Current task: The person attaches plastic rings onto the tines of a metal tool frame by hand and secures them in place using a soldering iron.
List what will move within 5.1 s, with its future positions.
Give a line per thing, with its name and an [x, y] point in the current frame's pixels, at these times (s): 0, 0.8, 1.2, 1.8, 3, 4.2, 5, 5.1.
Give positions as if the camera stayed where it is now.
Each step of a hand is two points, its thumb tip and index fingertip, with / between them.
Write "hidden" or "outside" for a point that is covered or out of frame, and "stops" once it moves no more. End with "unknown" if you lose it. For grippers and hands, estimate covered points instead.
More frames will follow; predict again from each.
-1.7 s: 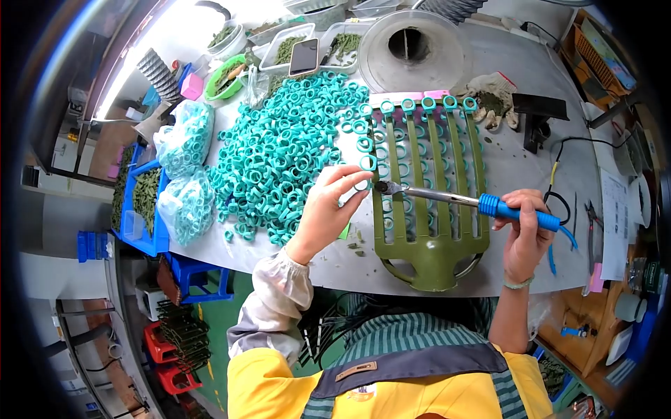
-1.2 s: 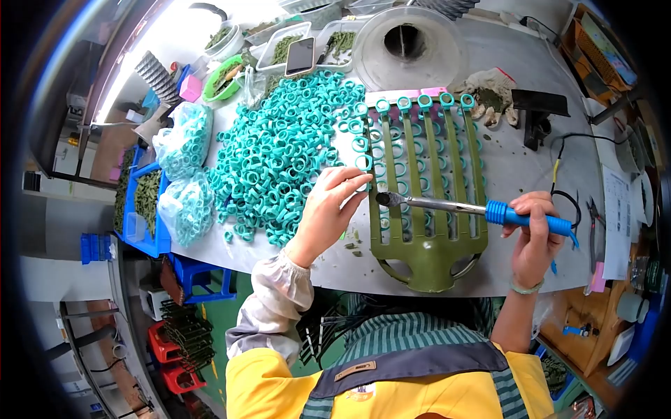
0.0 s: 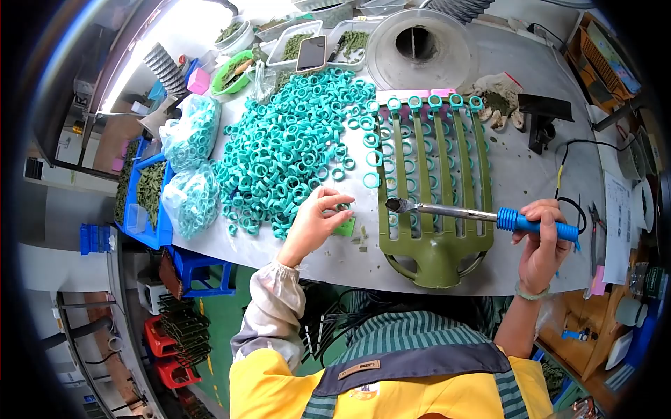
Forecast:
blue-handled soldering iron: [486, 217] [482, 219] [486, 230] [487, 233] [490, 246] [494, 164] [492, 176] [494, 177]
teal plastic ring: [343, 206] [382, 200] [376, 198] stops
teal plastic ring: hidden hidden hidden [335, 190] [375, 220] stops
left hand: [349, 213]/[353, 201] [378, 210]/[388, 194] [345, 169]/[356, 153] [336, 199]/[335, 186] [343, 178]/[336, 164] [378, 116]/[382, 102] [338, 134]/[340, 126] [327, 138]/[335, 127]
right hand: [547, 212]/[531, 217] [535, 215]/[521, 219] [544, 221]/[530, 228] [548, 227]/[533, 233] [550, 238]/[536, 243] [547, 171]/[532, 171] [556, 182]/[539, 185] [556, 183]/[540, 185]

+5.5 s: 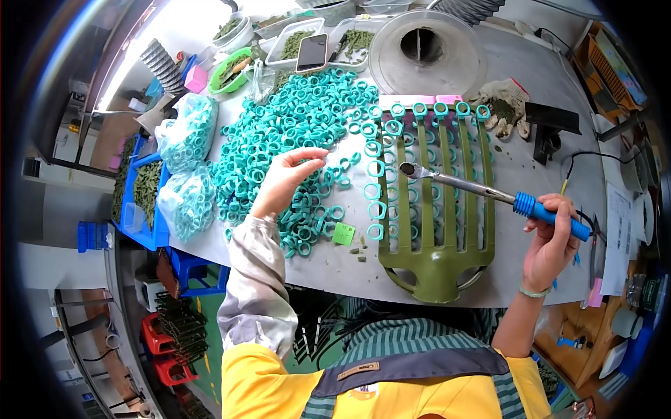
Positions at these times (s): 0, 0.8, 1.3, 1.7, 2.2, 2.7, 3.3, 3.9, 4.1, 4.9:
blue-handled soldering iron: [499, 196] [499, 196] [499, 192] [491, 180] [500, 200] [499, 203] [502, 201] [503, 210] [503, 216] [503, 219]
teal plastic ring: hidden [343, 151] [376, 152] [404, 149] [395, 147] stops
teal plastic ring: hidden hidden hidden hidden hidden [312, 138] [385, 164] [401, 169] stops
teal plastic ring: hidden hidden hidden hidden hidden hidden hidden hidden [318, 160] [332, 176]
left hand: [322, 163]/[327, 154] [342, 148]/[350, 138] [373, 165]/[385, 145] [397, 156]/[410, 141] [329, 139]/[329, 132] [322, 139]/[315, 140] [381, 173]/[392, 155] [399, 176]/[408, 159] [322, 164]/[323, 151] [339, 185]/[343, 163]
right hand: [565, 206]/[547, 207] [566, 208]/[549, 208] [558, 204]/[543, 203] [540, 190]/[525, 190] [561, 206]/[546, 208] [564, 209]/[548, 212] [560, 209]/[545, 210] [560, 214]/[545, 217] [563, 219]/[549, 223] [565, 225]/[550, 229]

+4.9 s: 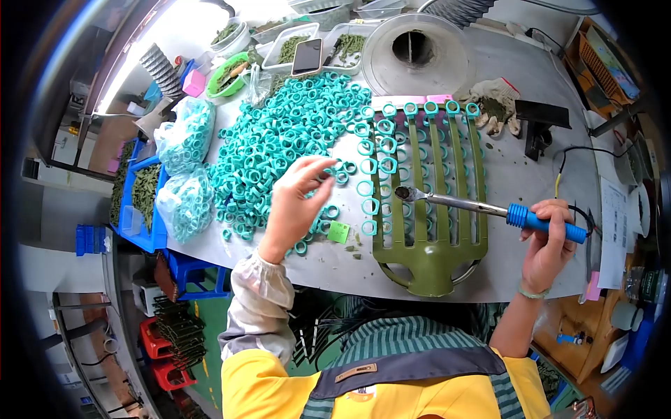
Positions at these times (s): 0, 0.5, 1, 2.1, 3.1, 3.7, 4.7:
blue-handled soldering iron: [493, 209] [485, 205] [494, 222] [493, 227] [502, 242] [500, 243] [508, 250]
teal plastic ring: [326, 174] [395, 189] [389, 186] stops
left hand: [333, 181]/[336, 160] [391, 199]/[403, 180] [317, 175]/[325, 166] [392, 220]/[402, 201] [351, 177]/[358, 161] [379, 241]/[394, 225] [320, 188]/[314, 182]
right hand: [555, 213]/[541, 217] [536, 207]/[522, 209] [555, 219]/[541, 227] [549, 224]/[534, 230] [562, 237]/[548, 246] [557, 236]/[543, 245] [568, 242]/[555, 252]

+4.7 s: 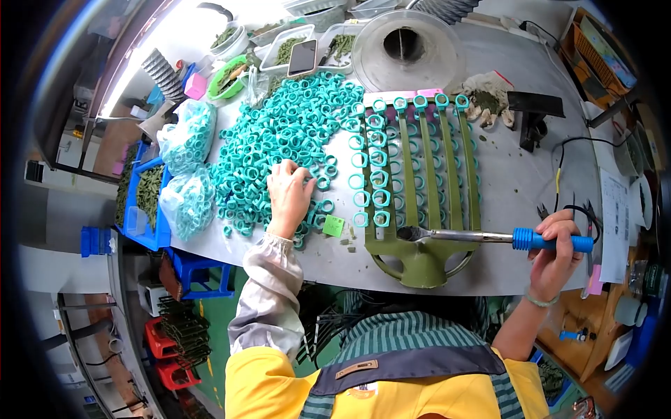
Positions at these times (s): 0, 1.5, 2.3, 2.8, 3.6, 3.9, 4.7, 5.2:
blue-handled soldering iron: [498, 238] [501, 193] [483, 149] [496, 170] [494, 171] [496, 172] [497, 180] [498, 186]
teal plastic ring: hidden [315, 171] [401, 124] [395, 120] stops
left hand: [315, 183]/[309, 177] [314, 176]/[320, 162] [401, 129]/[407, 113] [328, 132]/[327, 127] [397, 146]/[407, 129] [398, 147]/[407, 129] [378, 128]/[377, 113] [317, 148]/[319, 135]
right hand: [560, 229]/[547, 239] [570, 198]/[554, 200] [529, 159]/[516, 158] [557, 180]/[542, 181] [551, 180]/[535, 181] [548, 180]/[533, 180] [556, 185]/[541, 190] [561, 192]/[545, 196]

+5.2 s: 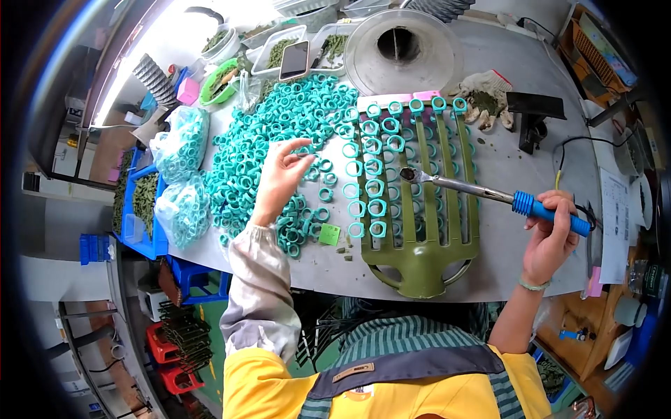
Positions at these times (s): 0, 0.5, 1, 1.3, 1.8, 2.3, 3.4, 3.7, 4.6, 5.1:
blue-handled soldering iron: [498, 196] [495, 193] [502, 205] [502, 210] [502, 210] [506, 218] [507, 225] [500, 223] [512, 240] [511, 240]
teal plastic ring: [306, 150] [399, 166] stops
teal plastic ring: hidden hidden hidden hidden [384, 185] [402, 186] stops
teal plastic ring: hidden hidden hidden hidden hidden hidden [389, 212] [409, 209] [401, 202] [401, 202]
teal plastic ring: hidden hidden hidden hidden hidden hidden hidden hidden [318, 179] [327, 200]
left hand: [310, 157]/[312, 143] [399, 175]/[409, 157] [349, 146]/[350, 132] [322, 171]/[330, 154] [384, 197]/[394, 178] [401, 198]/[412, 181] [389, 221]/[399, 202] [404, 218]/[415, 201] [315, 184]/[325, 168] [325, 207]/[330, 188]
right hand: [563, 203]/[546, 207] [550, 199]/[534, 201] [561, 208]/[548, 213] [564, 212]/[550, 219] [560, 214]/[546, 219] [562, 217]/[548, 223] [564, 225]/[550, 232] [553, 219]/[538, 227] [573, 235]/[560, 244] [572, 235]/[559, 244]

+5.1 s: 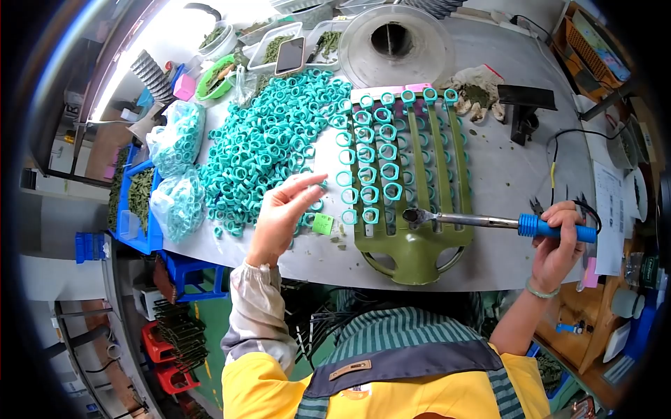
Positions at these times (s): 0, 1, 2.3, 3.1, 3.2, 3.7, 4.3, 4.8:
blue-handled soldering iron: [503, 223] [506, 233] [499, 144] [509, 175] stops
teal plastic ring: [320, 186] [394, 209] stops
teal plastic ring: hidden hidden hidden hidden hidden [318, 182] [314, 186] [312, 150]
left hand: [318, 193]/[323, 175] [320, 194]/[324, 186] [410, 121]/[418, 107] [314, 202]/[322, 188] [312, 200]/[317, 186] [318, 185]/[316, 173] [315, 190]/[310, 188] [315, 156]/[320, 141]
right hand: [565, 217]/[553, 226] [569, 222]/[556, 233] [545, 151]/[530, 151] [573, 185]/[558, 187] stops

